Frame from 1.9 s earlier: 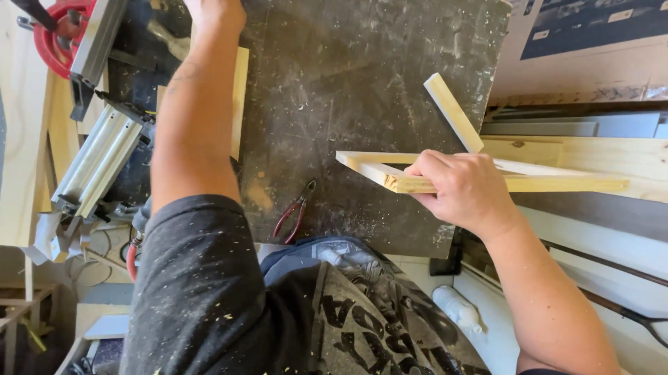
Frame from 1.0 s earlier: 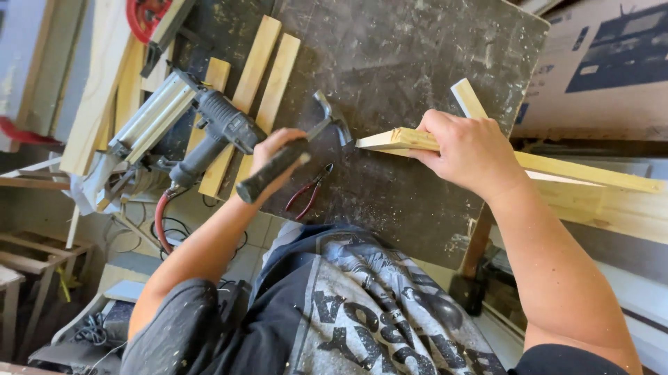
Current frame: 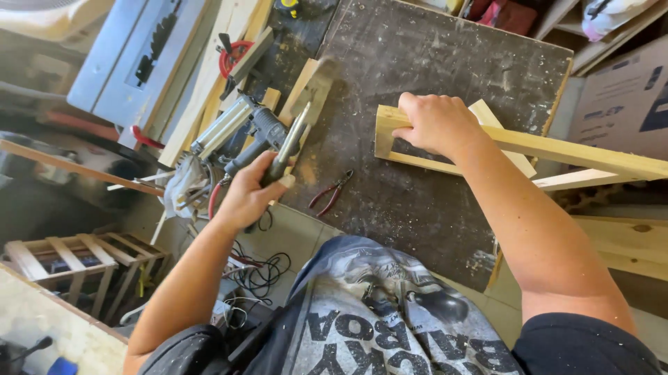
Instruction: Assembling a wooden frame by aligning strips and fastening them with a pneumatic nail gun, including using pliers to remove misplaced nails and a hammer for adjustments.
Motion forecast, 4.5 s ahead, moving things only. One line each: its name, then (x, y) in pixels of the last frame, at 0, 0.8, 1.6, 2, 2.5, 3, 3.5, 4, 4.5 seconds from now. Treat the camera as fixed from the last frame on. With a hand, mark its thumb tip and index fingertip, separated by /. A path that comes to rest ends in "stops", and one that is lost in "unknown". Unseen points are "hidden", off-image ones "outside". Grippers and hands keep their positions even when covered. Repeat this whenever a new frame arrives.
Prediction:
claw hammer with black grip: (295, 133) (357, 121) (367, 110) (365, 102) (365, 109) (360, 121) (354, 106) (359, 124) (360, 108)
long pine strip: (444, 167) (446, 168) (436, 163) (435, 161) (437, 161) (513, 173) stops
left hand: (290, 182)/(293, 161) (314, 160)/(297, 151) (314, 158)/(297, 149) (303, 155)/(292, 146) (313, 155)/(294, 146) (307, 161)/(295, 156) (305, 154)/(286, 146) (305, 166)/(294, 159) (297, 159)/(290, 153)

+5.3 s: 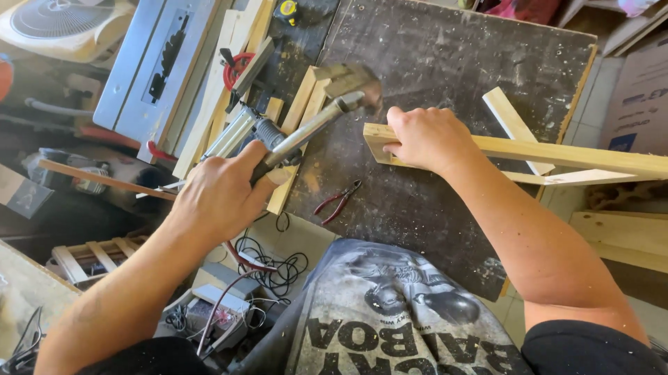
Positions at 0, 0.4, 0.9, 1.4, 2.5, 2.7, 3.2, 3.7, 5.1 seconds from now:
claw hammer with black grip: (305, 132) (288, 115) (332, 105) (349, 116) (354, 125) stops
gray pneumatic nail gun: (250, 131) (250, 131) (250, 131) (250, 131) (221, 129) (214, 121) (299, 97) (338, 87) (247, 106)
long pine strip: (511, 177) (510, 178) (435, 165) (425, 160) (430, 163) (431, 165) (504, 176) (508, 174) (439, 165)
short pine strip: (595, 177) (593, 177) (579, 170) (570, 161) (571, 167) (578, 172) (598, 179) (592, 175) (580, 169)
left hand: (281, 173)/(263, 169) (276, 149)/(266, 152) (330, 120)/(326, 111) (353, 130)/(352, 117) (232, 152)/(220, 141) (214, 159)/(214, 141) (289, 142)/(278, 127) (293, 118)/(272, 114) (245, 136)/(231, 136)
right hand: (390, 148)/(401, 131) (389, 146)/(401, 131) (414, 141)/(430, 130) (416, 146)/(432, 139) (417, 145)/(432, 147) (417, 146)/(435, 147) (427, 144)/(435, 150) (432, 145)/(437, 148) (433, 140)/(440, 149)

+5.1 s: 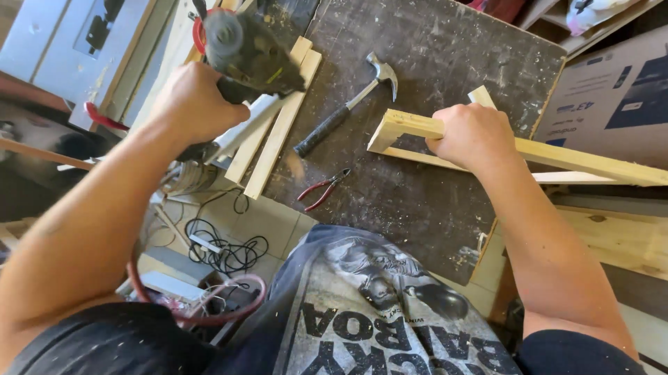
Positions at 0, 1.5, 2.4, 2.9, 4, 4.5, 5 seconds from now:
gray pneumatic nail gun: (242, 78) (396, 98) (252, 92) (426, 109) (231, 63) (235, 100) (235, 108)
long pine strip: (527, 150) (515, 160) (524, 159) (521, 161) (518, 162) (495, 159) (493, 155)
long pine strip: (444, 162) (502, 181) (429, 163) (492, 179) (500, 180) (490, 172) (494, 175)
short pine strip: (579, 178) (582, 191) (569, 187) (583, 191) (585, 193) (582, 187) (576, 188)
left hand: (240, 114)/(221, 112) (328, 112)/(335, 92) (257, 130)/(248, 101) (332, 135)/(329, 86) (197, 104)/(194, 62) (245, 126)/(222, 101) (330, 153)/(336, 94)
right hand: (440, 137)/(446, 147) (429, 150)/(435, 151) (425, 148)/(430, 146) (432, 154)/(435, 155) (434, 150)/(440, 156) (428, 148)/(427, 154) (424, 147)/(426, 149)

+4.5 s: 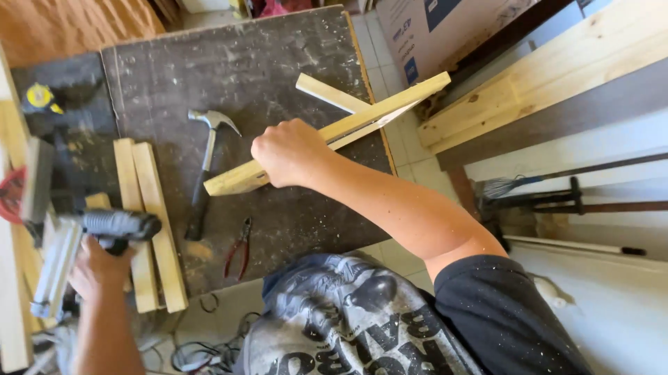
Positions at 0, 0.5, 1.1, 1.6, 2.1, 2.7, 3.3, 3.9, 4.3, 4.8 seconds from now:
gray pneumatic nail gun: (94, 240) (105, 255) stops
long pine strip: (334, 131) (329, 130) (312, 93) (295, 7) outside (261, 23) (251, 23) outside outside (457, 85)
long pine strip: (339, 143) (343, 144) (319, 150) (279, 107) (261, 83) (282, 139) (283, 138) (266, 125) (286, 173) (287, 220)
short pine strip: (238, 187) (234, 190) (226, 164) (173, 96) (170, 61) (197, 97) (194, 93) (179, 67) (184, 134) (157, 214)
short pine strip: (405, 107) (400, 112) (395, 87) (365, 13) outside (336, 70) (335, 80) (337, 56) (350, 88) (367, 144)
left hand: (134, 247)/(93, 244) (166, 246)/(127, 198) (230, 174)/(210, 152) (143, 71)/(130, 86) (140, 33)/(132, 40) (184, 90)/(192, 81) (212, 93)/(187, 89) (196, 98)/(171, 84) (207, 159)/(183, 154) (191, 226)/(159, 231)
right hand: (280, 160)/(281, 166) (277, 162)/(277, 163) (414, 67)/(406, 64) outside outside (337, 39)/(344, 43) (304, 46)/(300, 13) outside (440, 37)/(441, 27) (460, 134)/(429, 127)

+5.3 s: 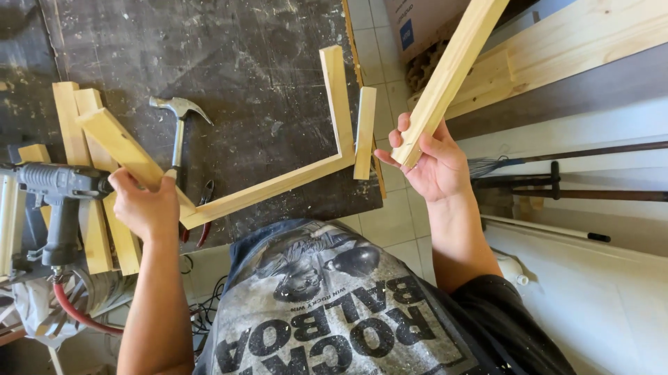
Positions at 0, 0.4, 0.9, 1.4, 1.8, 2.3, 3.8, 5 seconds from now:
long pine strip: (451, 73) (455, 87) (445, 77) (322, 96) (297, 126) (281, 127) (387, 65) (441, 34)
long pine strip: (266, 191) (271, 175) (263, 160) (266, 166) (254, 176) (248, 178) (274, 135) (186, 105)
short pine strip: (134, 161) (146, 144) (130, 155) (151, 165) (134, 177) (131, 179) (150, 117) (159, 111)
short pine strip: (337, 102) (333, 87) (371, 123) (365, 136) (357, 146) (355, 147) (335, 68) (300, 131)
left hand: (167, 177)/(135, 179) (170, 162)/(144, 155) (169, 171)/(133, 160) (174, 168)/(142, 161) (157, 178)/(114, 162) (154, 174)/(97, 160) (160, 133)/(156, 122) (264, 138)/(264, 134)
right hand: (421, 139)/(419, 113) (405, 155)/(418, 124) (441, 158)/(445, 145) (427, 144)/(436, 123) (399, 145)/(403, 119) (382, 139)/(383, 122) (405, 127)/(405, 124) (408, 64)/(414, 66)

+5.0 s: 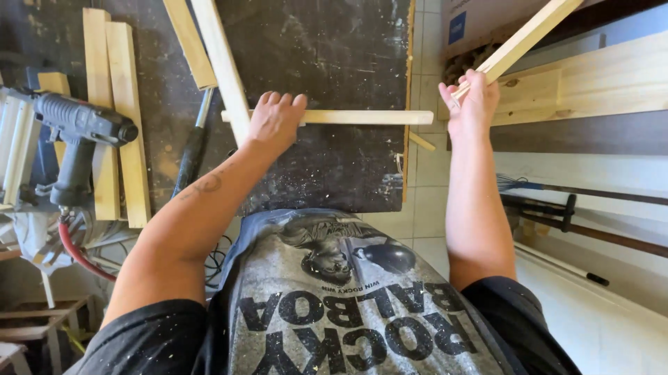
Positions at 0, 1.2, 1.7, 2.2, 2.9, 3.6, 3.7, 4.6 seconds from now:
long pine strip: (517, 47) (255, 71) stops
long pine strip: (221, 65) (215, 132) (215, 132) (215, 132) (215, 132) (222, 81) (227, 95) (302, 163)
short pine strip: (334, 117) (292, 67) stops
red-handled cutting pliers: (215, 191) (215, 191) (215, 191) (215, 191) (215, 191) (215, 191) (215, 191) (236, 175)
left hand: (295, 116)/(296, 111) (265, 318)/(257, 326) outside outside (259, 253)/(244, 244) (249, 152)/(230, 147) (260, 166)/(246, 162) (237, 191)/(232, 189)
right hand: (468, 71)/(473, 74) (307, 207)/(300, 188) (259, 265)/(253, 243) (256, 274)/(248, 247) (363, 214)/(362, 191) (322, 196)/(322, 179) (295, 164)/(300, 153) (324, 171)/(310, 164)

